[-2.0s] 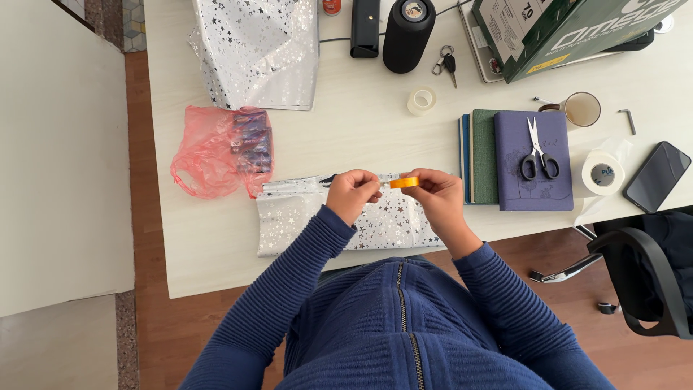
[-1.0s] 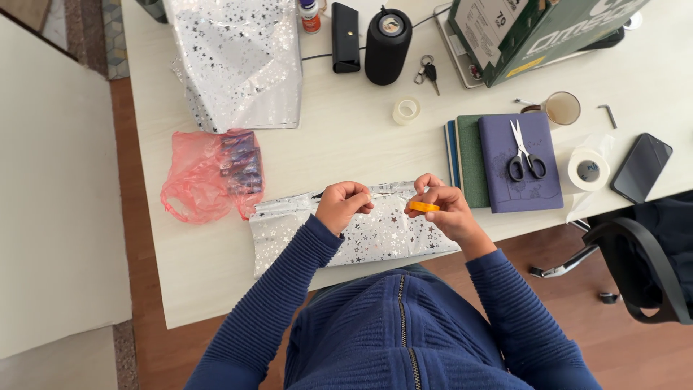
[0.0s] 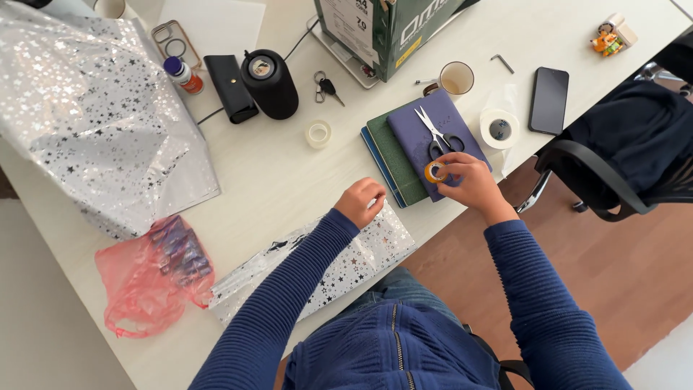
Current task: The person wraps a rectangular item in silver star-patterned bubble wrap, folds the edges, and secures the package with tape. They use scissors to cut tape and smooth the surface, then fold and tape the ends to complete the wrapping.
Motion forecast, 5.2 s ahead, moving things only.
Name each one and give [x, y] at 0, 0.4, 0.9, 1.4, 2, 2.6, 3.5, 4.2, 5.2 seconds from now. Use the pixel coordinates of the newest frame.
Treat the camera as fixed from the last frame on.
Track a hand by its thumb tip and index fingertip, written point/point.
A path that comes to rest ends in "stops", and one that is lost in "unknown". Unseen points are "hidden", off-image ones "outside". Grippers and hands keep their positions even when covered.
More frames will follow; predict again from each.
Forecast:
black-handled scissors: [439, 135] [439, 135] [440, 136] [468, 181] [438, 211] [431, 209] [467, 160] [482, 133] [482, 133]
left hand: [381, 198]/[381, 195] [384, 197]/[384, 197] [385, 198]/[385, 198] [386, 201]/[385, 200] [383, 202]/[384, 201] [381, 203]/[382, 202] [338, 202]/[338, 200] [302, 261]/[305, 257] [314, 255]/[315, 256]
right hand: [441, 187]/[438, 174] [438, 167]/[444, 164] [453, 155]/[457, 146] [472, 191]/[471, 202] [437, 206]/[449, 233] [430, 206]/[442, 226] [470, 177]/[467, 178] [342, 236]/[331, 216] [340, 241]/[341, 241]

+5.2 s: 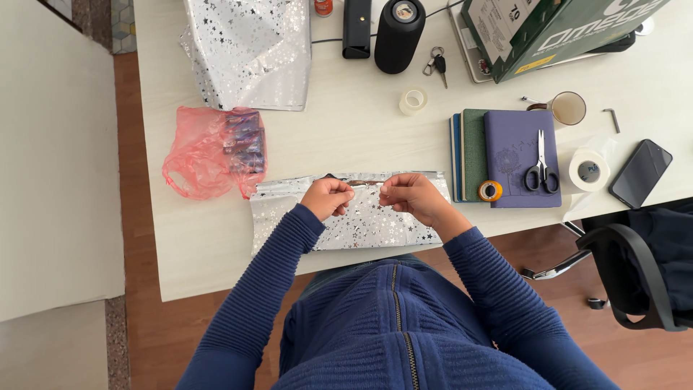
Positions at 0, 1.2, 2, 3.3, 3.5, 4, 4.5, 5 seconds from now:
left hand: [352, 192]/[351, 195] [358, 180]/[358, 183] [360, 189]/[360, 181] [363, 190]/[364, 175] [361, 191]/[362, 185] stops
right hand: [385, 188]/[385, 189] [383, 153]/[386, 156] [370, 172]/[371, 169] [368, 183]/[369, 180] [368, 186]/[370, 184] [368, 192]/[370, 190] [367, 204]/[371, 201] [371, 206]/[369, 188]

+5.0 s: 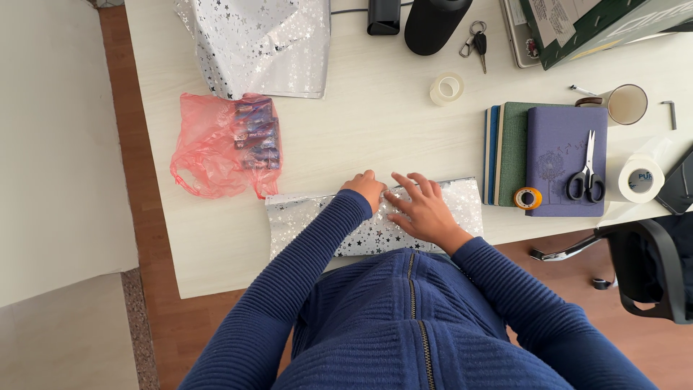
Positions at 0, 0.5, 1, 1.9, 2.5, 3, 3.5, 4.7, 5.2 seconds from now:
package in silver star-patterned wrap: [374, 221] [371, 226] [366, 225] [364, 183] [397, 185] [403, 205] [408, 222] [409, 226] [406, 228]
left hand: [378, 200]/[384, 189] [338, 199]/[336, 192] [319, 261]/[309, 280] [338, 206]/[312, 182] [372, 207]/[333, 164] [370, 227]/[341, 197] [367, 238]/[361, 216] [365, 239]/[365, 203] [371, 247]/[372, 210]
right hand: [389, 217]/[388, 197] [385, 214]/[382, 193] [371, 193]/[367, 173] [380, 198]/[374, 169] [406, 204]/[408, 176] [424, 228]/[440, 184] [432, 238]/[448, 208] [435, 214]/[415, 176] [405, 189]/[402, 175]

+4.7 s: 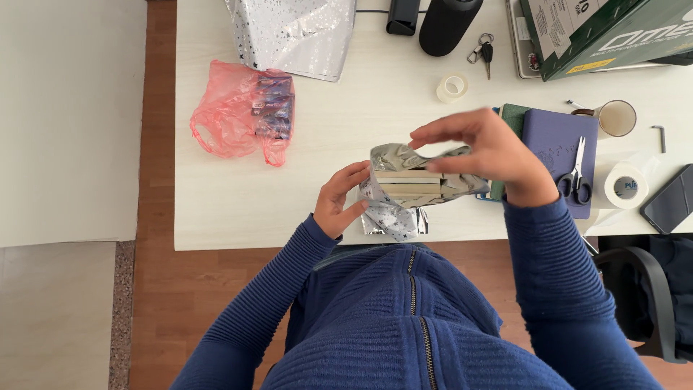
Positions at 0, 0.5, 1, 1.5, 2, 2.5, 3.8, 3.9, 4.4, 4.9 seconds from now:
left hand: [365, 206]/[369, 170] [369, 213]/[375, 175] [372, 204]/[364, 168] [376, 205]/[382, 181] [370, 190]/[390, 178] [382, 192]/[397, 171] [391, 195]/[395, 164] [390, 197]/[395, 161] [381, 199]/[374, 162] [383, 195]/[374, 142]
right hand: [433, 168]/[418, 135] [407, 139]/[406, 125] [416, 117]/[407, 118] [538, 123]/[530, 125] [446, 200]/[443, 185] [425, 216]/[424, 185] [409, 199]/[414, 170] [408, 201]/[414, 166] [412, 207]/[414, 181] [430, 182]/[432, 160]

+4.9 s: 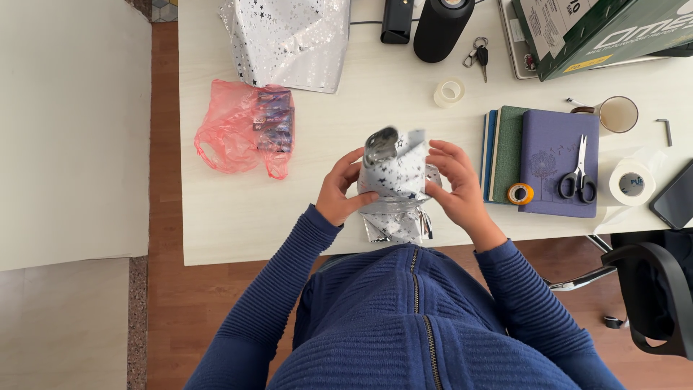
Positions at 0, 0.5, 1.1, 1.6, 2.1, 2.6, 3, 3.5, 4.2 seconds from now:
package in silver star-patterned wrap: [394, 187] [391, 190] [400, 179] [403, 176] [401, 180] [406, 178] [405, 180] [406, 195] [408, 196]
left hand: [377, 199]/[365, 148] [382, 205]/[367, 148] [378, 199]/[372, 156] [387, 208]/[376, 154] [383, 202]/[373, 153] [384, 193]/[377, 166] [383, 185]/[379, 167] [376, 191]/[385, 172] [370, 182]/[378, 176]
right hand: [423, 184]/[424, 162] [420, 179]/[416, 173] [469, 157]/[460, 150] [457, 157]/[468, 157] [459, 132]/[459, 142] [426, 200]/[434, 155] [428, 170]/[433, 152] [427, 195]/[425, 181] [427, 187]/[425, 180]

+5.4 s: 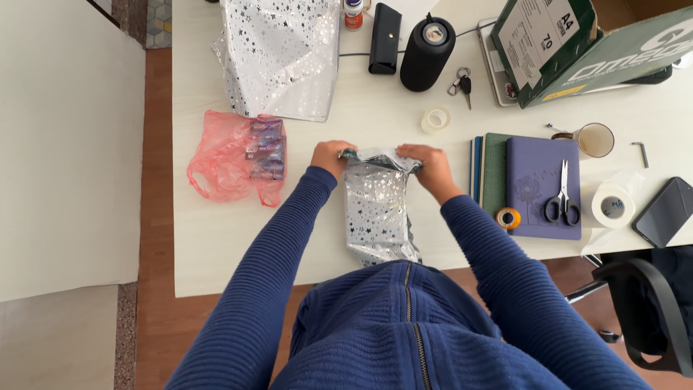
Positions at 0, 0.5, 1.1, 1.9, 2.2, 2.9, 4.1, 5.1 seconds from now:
package in silver star-patterned wrap: [378, 202] [375, 196] [374, 198] [373, 179] [372, 176] [368, 179] [370, 172] [376, 181]
left hand: [344, 157]/[356, 148] [342, 174]/[353, 165] [346, 185]/[348, 179] [342, 155]/[336, 160] [348, 148]/[339, 145] [381, 147]/[388, 139] [352, 121]/[345, 97] [355, 152]/[337, 142]
right hand: [407, 163]/[397, 150] [406, 173]/[394, 160] [420, 175]/[409, 159] [394, 156]/[398, 154] [394, 145]/[400, 144] [394, 136]/[400, 135] [386, 136]/[383, 133] [387, 143]/[397, 152]

